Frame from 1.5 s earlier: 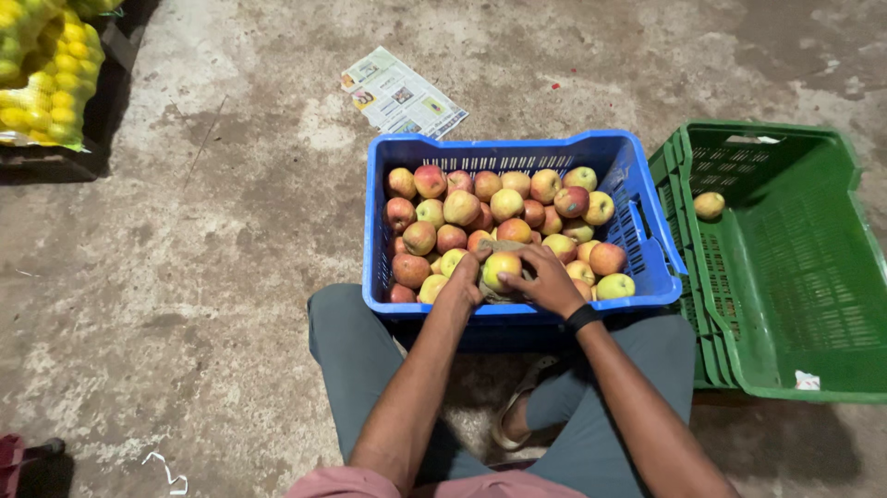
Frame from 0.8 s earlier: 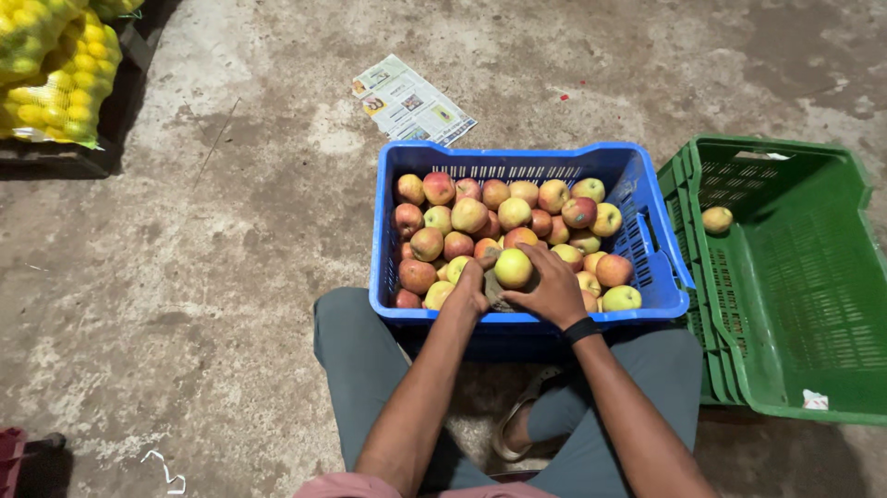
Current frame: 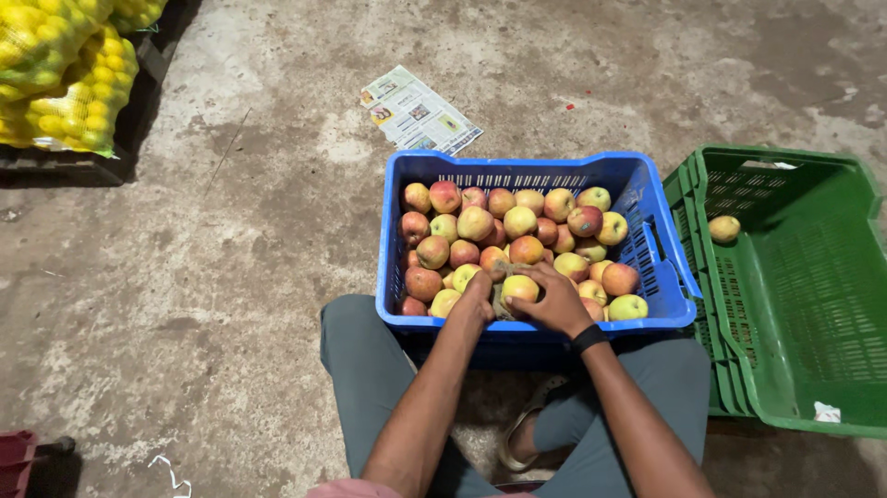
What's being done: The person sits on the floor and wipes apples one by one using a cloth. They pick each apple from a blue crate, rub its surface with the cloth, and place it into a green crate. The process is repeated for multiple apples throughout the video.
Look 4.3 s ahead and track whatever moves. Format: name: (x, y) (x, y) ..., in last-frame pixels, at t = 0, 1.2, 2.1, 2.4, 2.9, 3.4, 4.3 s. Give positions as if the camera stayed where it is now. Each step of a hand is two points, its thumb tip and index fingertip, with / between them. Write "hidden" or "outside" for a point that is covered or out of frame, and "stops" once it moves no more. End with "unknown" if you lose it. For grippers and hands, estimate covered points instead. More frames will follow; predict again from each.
yellow-green apple with red blush: (520, 292) (518, 282) (526, 264) (520, 259) (511, 270) (511, 265) (520, 260)
brown cloth: (502, 286) (501, 293) (504, 256) (504, 245) (497, 254) (494, 256) (499, 264)
left hand: (501, 266)/(518, 267) (500, 263)/(516, 265) (488, 243)/(506, 242) (481, 233)/(507, 227) (478, 247)/(503, 242) (476, 247)/(501, 243) (484, 250)/(507, 246)
right hand: (508, 303)/(513, 271) (512, 283)/(526, 252) (517, 288)/(529, 243) (513, 280)/(526, 237) (506, 286)/(511, 248) (505, 282)/(517, 250) (517, 277)/(529, 241)

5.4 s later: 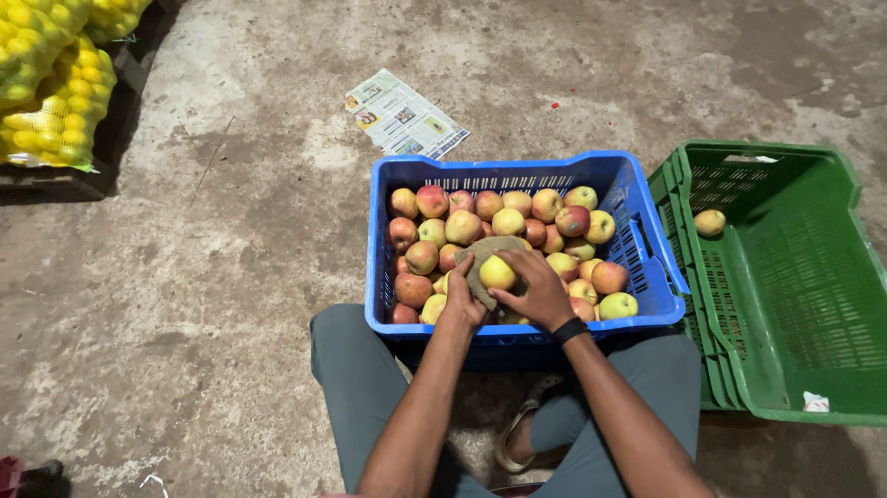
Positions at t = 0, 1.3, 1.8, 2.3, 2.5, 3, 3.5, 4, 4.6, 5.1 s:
right hand: (489, 292)/(495, 251) (497, 282)/(505, 236) (498, 276)/(504, 239) (489, 285)/(513, 248) (486, 290)/(514, 261) (485, 288)/(498, 250) (487, 288)/(504, 253) (489, 291)/(502, 246) (490, 293)/(500, 254) (490, 293)/(503, 264)

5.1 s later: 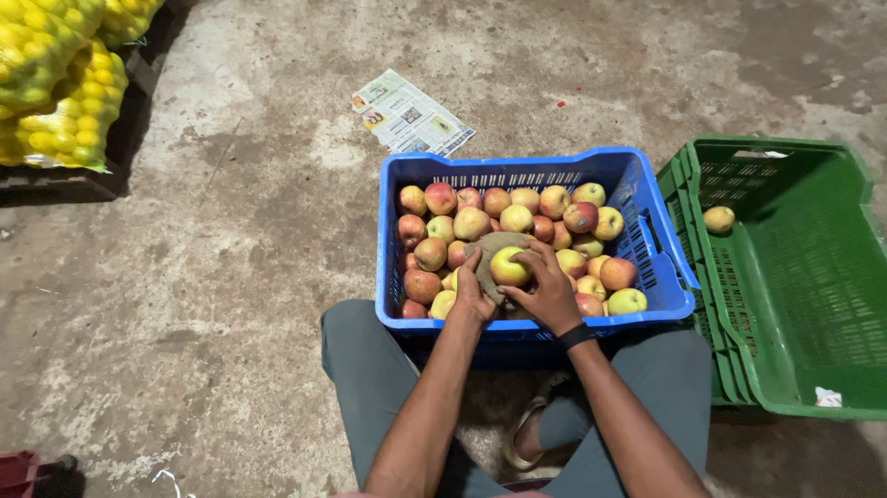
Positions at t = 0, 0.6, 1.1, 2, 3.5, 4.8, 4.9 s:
right hand: (502, 289)/(516, 260) (504, 288)/(513, 253) (502, 290)/(514, 251) (506, 291)/(527, 252) (519, 277)/(535, 247) (510, 295)/(524, 259) (506, 297)/(520, 261)

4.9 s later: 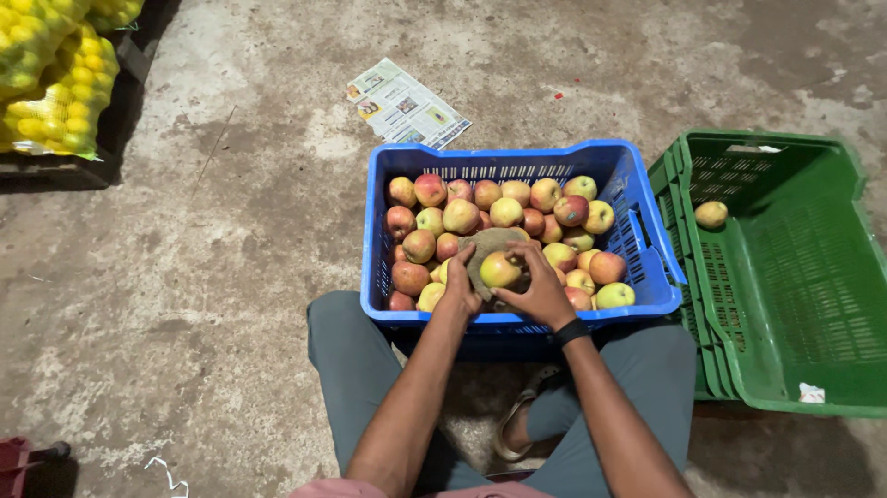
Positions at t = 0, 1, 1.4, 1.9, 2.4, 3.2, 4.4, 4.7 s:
yellow-green apple with red blush: (500, 270) (507, 266) (510, 265) (504, 259) (497, 252) (494, 251) (491, 267) (492, 255)
brown cloth: (486, 249) (493, 254) (487, 258) (482, 264) (477, 264) (475, 261) (478, 249) (470, 254)
left hand: (474, 244)/(496, 242) (473, 246)/(496, 240) (468, 249)/(491, 239) (468, 251)/(491, 241) (462, 253)/(486, 242) (459, 253)/(480, 243) stops
right hand: (493, 291)/(508, 255) (509, 277)/(515, 245) (501, 283)/(518, 244) (496, 280)/(503, 236) (489, 272)/(491, 230) (488, 257)/(496, 230) (486, 279)/(497, 248) (484, 281)/(494, 238)

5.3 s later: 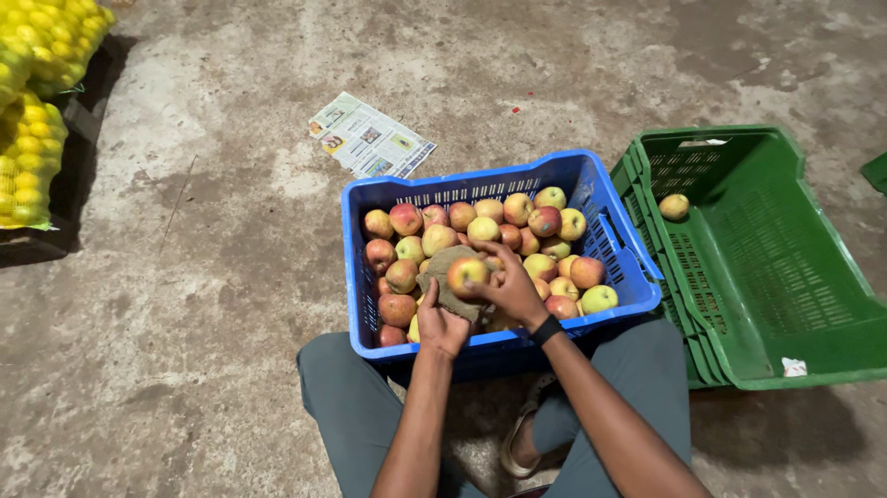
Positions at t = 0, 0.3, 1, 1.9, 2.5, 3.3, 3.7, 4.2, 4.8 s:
yellow-green apple with red blush: (468, 277) (468, 285) (471, 285) (484, 252) (472, 268) (458, 275) (464, 295) (471, 281) (578, 244)
brown cloth: (446, 278) (449, 271) (451, 274) (468, 282) (455, 281) (457, 290) (450, 282) (454, 284) (458, 280)
right hand: (466, 286)/(476, 244) (462, 300)/(471, 263) (465, 302)/(473, 262) (502, 251)/(496, 230) (469, 293)/(482, 240) (470, 290)/(471, 242) (474, 300)/(462, 268) (480, 296)/(475, 255) (574, 265)/(593, 221)

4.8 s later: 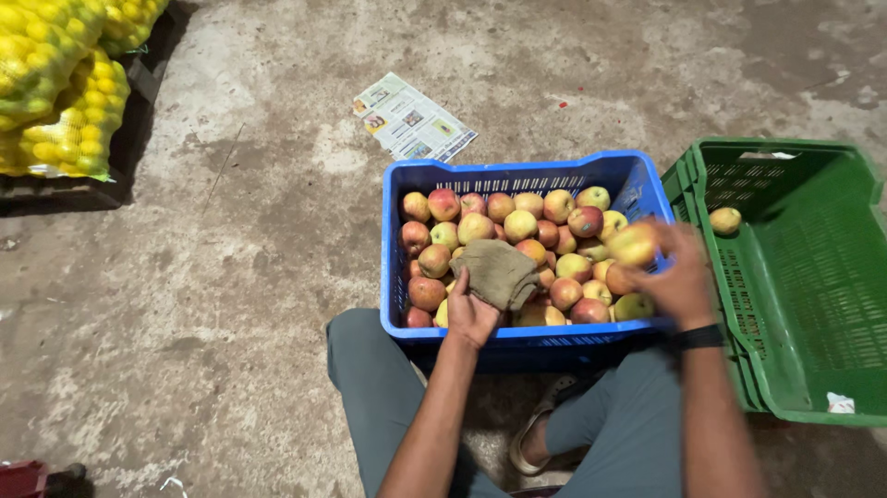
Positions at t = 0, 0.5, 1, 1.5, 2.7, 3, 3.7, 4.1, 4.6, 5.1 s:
yellow-green apple with red blush: (633, 246) (692, 280) (762, 319) stops
brown cloth: (496, 273) (500, 272) (503, 272) (497, 268) (474, 275) (479, 259) stops
red and yellow apple: (585, 221) (585, 221) (585, 221) (575, 224) (482, 272) (486, 288) (480, 272) (485, 275) stops
right hand: (622, 268)/(648, 225) (711, 298)/(711, 300) (679, 201)/(692, 210) (579, 240)/(571, 208) (493, 274)/(493, 239) (490, 297)/(493, 256) (489, 270)/(496, 242) (487, 289)/(490, 250) (491, 300)/(486, 255) (487, 288)/(501, 239)

